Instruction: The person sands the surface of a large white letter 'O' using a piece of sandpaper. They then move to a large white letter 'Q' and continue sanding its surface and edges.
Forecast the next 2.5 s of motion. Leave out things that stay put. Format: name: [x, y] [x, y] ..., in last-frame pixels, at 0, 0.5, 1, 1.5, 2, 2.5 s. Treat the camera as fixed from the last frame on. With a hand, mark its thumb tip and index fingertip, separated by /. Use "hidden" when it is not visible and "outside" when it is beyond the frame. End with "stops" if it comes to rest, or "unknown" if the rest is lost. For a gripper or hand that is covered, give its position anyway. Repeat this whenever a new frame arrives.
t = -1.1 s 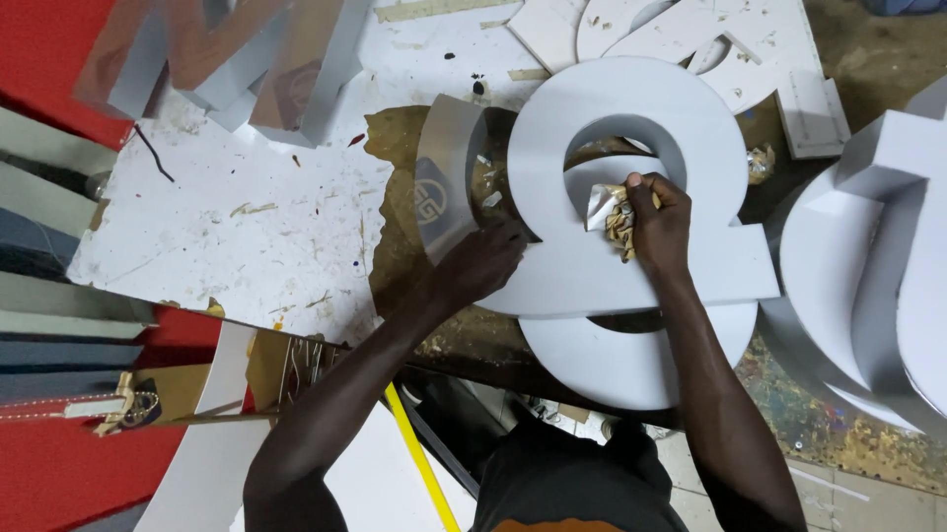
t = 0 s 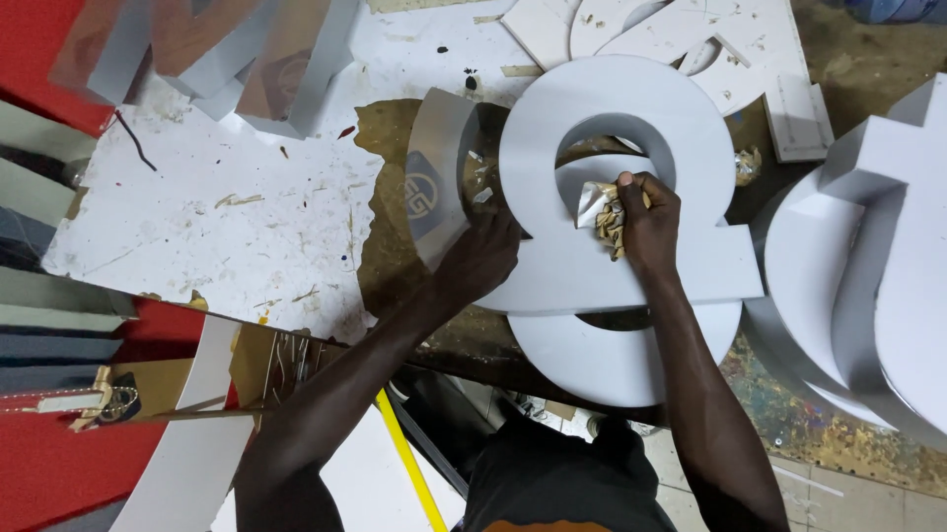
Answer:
left hand: [514, 248]/[508, 231] [527, 240]/[524, 230] [505, 234]/[512, 233] [498, 233]/[505, 235] [490, 230]/[499, 228] [488, 246]/[501, 247]

